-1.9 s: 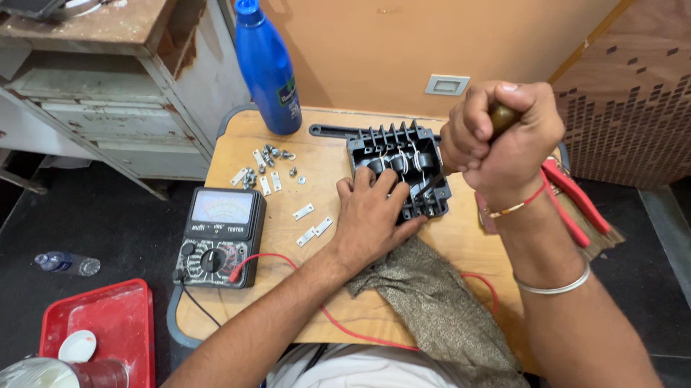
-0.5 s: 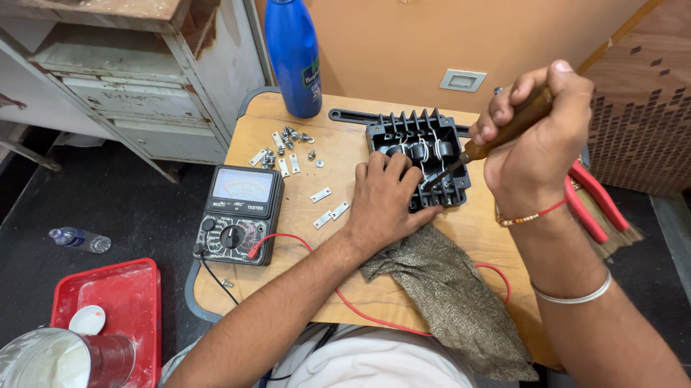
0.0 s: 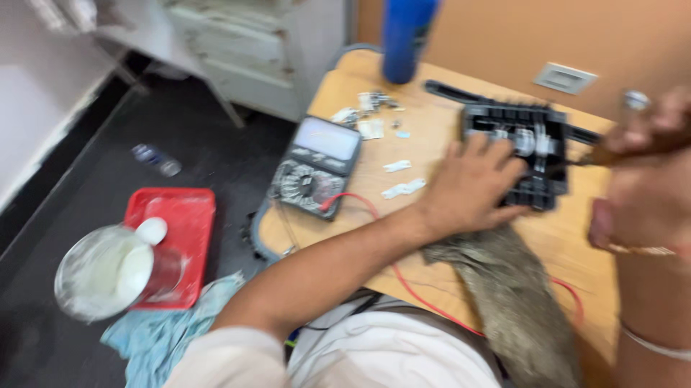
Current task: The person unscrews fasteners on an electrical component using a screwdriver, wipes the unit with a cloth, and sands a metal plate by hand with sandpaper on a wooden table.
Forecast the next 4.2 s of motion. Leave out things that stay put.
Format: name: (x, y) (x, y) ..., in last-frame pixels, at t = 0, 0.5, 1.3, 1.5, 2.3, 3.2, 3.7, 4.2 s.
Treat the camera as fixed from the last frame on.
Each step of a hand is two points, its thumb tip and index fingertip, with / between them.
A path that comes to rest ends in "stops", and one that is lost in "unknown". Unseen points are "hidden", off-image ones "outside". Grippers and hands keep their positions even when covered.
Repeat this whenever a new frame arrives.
wooden-handled screwdriver: (610, 154) (615, 161) (538, 136) (546, 137) (532, 142) (524, 138) stops
left hand: (523, 215)/(515, 174) (530, 222)/(525, 179) (472, 208)/(463, 170) stops
right hand: (682, 65)/(619, 107) (667, 62)/(617, 109) (629, 62)/(590, 114) (651, 61)/(613, 110) (623, 58)/(612, 117) (603, 52)/(599, 110) (624, 42)/(587, 117) (614, 54)/(559, 106)

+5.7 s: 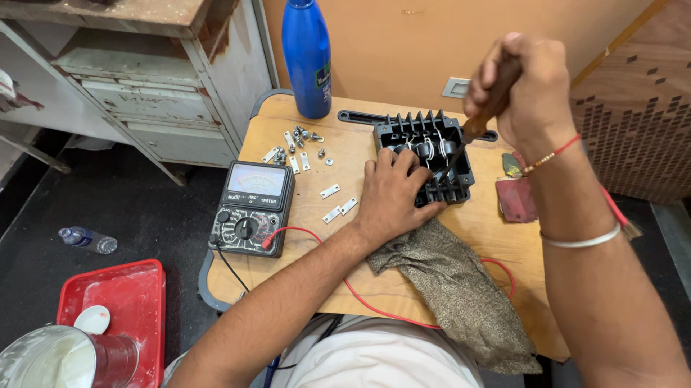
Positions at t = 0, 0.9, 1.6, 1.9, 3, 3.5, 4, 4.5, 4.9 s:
wooden-handled screwdriver: (477, 123) (485, 138) (552, 133) (501, 199) (469, 209) (470, 216) (481, 220) stops
small metal screw: hidden hidden hidden (224, 298) (223, 299) (304, 231) (365, 179) (369, 192) (373, 202)
left hand: (439, 210)/(426, 177) (439, 209)/(425, 179) (441, 208)/(424, 171) (461, 210)/(448, 179) (230, 307)/(214, 300) (367, 232)/(352, 226) (355, 180)/(354, 171) (360, 194)/(367, 164) (370, 181)/(384, 158)
right hand: (519, 38)/(495, 79) (559, 56)/(530, 107) (607, 119)/(607, 131) (496, 195)/(515, 201) (489, 250)/(476, 233) (482, 263)/(470, 242) (499, 247)/(485, 236) (409, 294)/(393, 262) (426, 274)/(411, 250)

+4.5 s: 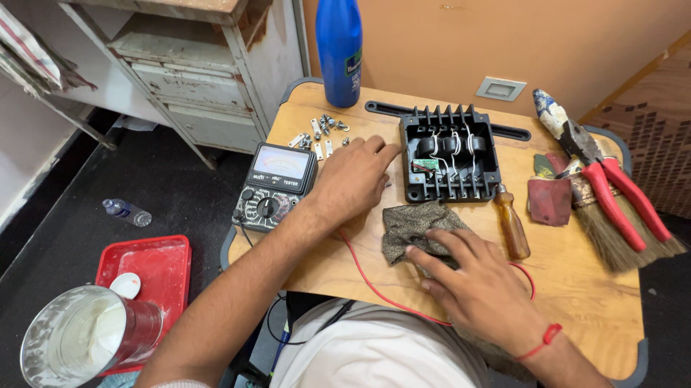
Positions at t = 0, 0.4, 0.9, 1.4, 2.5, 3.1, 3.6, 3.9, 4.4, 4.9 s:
brown-grey cloth: (437, 242) (437, 242) (437, 242) (437, 242) (437, 242) (461, 253) (453, 285) (426, 275) (431, 295) (435, 292)
small metal plate with holes: (367, 195) (367, 195) (367, 195) (367, 195) hidden hidden hidden hidden hidden (408, 251)
red multimeter probe with lead: hidden hidden hidden hidden hidden (508, 296) (493, 297) (527, 288) (564, 339) (420, 228)
left hand: (383, 184)/(393, 155) (395, 172)/(411, 150) (401, 176)/(410, 153) (342, 166)/(336, 150) (416, 241)/(414, 237) (459, 298)/(457, 286) (436, 290)/(432, 279) (429, 273)/(424, 263) (464, 259)/(468, 252) (383, 230)/(390, 240)
right hand: (426, 286)/(412, 253) (445, 269)/(431, 243) (450, 256)/(450, 240) (404, 225)/(387, 207) (511, 304)/(541, 298) (455, 351)/(450, 334) (488, 315)/(493, 291) (529, 307)/(531, 294) (609, 310)/(583, 292) (443, 260)/(445, 235)

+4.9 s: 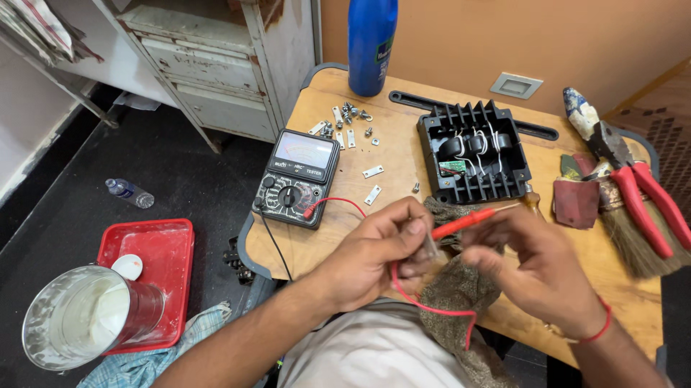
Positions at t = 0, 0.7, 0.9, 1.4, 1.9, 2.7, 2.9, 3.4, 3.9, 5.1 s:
brown-grey cloth: (462, 289) (577, 232) (570, 262) (566, 237) (525, 241) (535, 251) (523, 255) (512, 262) (501, 269) (444, 264)
small metal plate with holes: (429, 245) (236, 197) (193, 143) (371, 178) (424, 203) (490, 234) (485, 236) (471, 241) hidden (440, 214)
red multimeter probe with lead: (462, 223) (247, 169) (193, 119) hidden hidden hidden hidden hidden hidden hidden
left hand: (415, 222)/(421, 234) (228, 169)/(228, 190) (188, 129)/(185, 141) (361, 175)/(360, 176) (460, 231)/(467, 207) (501, 262)/(456, 261) (500, 249)/(496, 238) (482, 247)/(480, 237) (469, 252)/(465, 246) (422, 205)/(427, 208)
right hand: (472, 256)/(475, 231) (588, 230)/(588, 209) (573, 238)/(577, 214) (536, 257)/(551, 225) (492, 246)/(486, 213) (498, 262)/(494, 240) (505, 262)/(500, 238) (475, 270)/(473, 249) (474, 270)/(469, 258) (445, 277)/(451, 256)

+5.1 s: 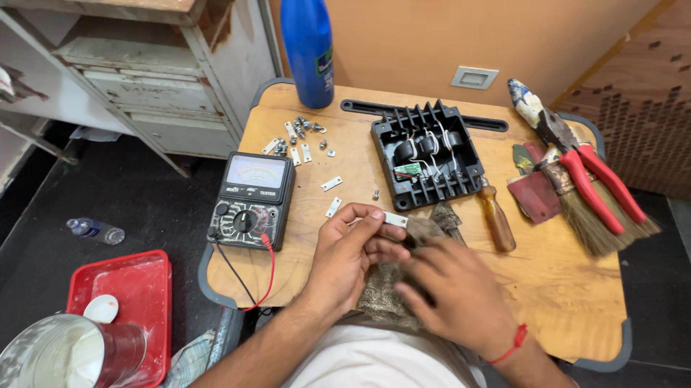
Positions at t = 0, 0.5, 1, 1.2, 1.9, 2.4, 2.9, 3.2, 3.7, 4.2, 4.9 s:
small metal plate with holes: (395, 220) (408, 226) (395, 235) (394, 230) (422, 221) (414, 229) (407, 228) (409, 228) (409, 236) (419, 243) (415, 239)
dark red sandpaper piece: (534, 197) (534, 197) (522, 192) (528, 191) (516, 239) (438, 233) (448, 245) (440, 234) (425, 230) (443, 225) (461, 237)
left hand: (375, 214)/(381, 216) (392, 222)/(397, 228) (383, 226)/(386, 230) (382, 223)/(384, 226) (405, 213)/(410, 218) (400, 227)/(402, 231) (393, 229)/(396, 231) (393, 230)/(395, 233) (402, 240)/(398, 238) (405, 244)/(403, 242) (401, 240)/(399, 238)
right hand: (405, 282)/(407, 261) (487, 223)/(503, 204) (535, 188)/(541, 184) (527, 194)/(535, 185) (545, 228)/(536, 212) (436, 221)/(448, 216) (457, 245)/(460, 226) (452, 269)/(449, 281) (422, 269)/(420, 260) (432, 246)/(457, 269) (481, 235)/(467, 230)

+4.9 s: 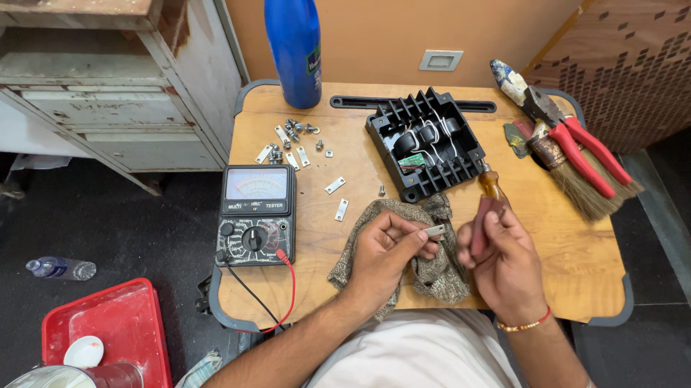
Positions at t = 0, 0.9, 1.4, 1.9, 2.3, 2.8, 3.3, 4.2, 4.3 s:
dark red sandpaper piece: (485, 223) (507, 223) (443, 215) (438, 218) (437, 220) (443, 211) (435, 212) (437, 221) (441, 221)
right hand: (495, 217)/(480, 213) (505, 208)/(496, 219) (450, 216)/(463, 217) (439, 223)/(452, 228) (433, 226)/(447, 232) (441, 222)/(454, 229) (437, 219)/(449, 225) (426, 221)/(422, 217) (430, 223)/(426, 219)

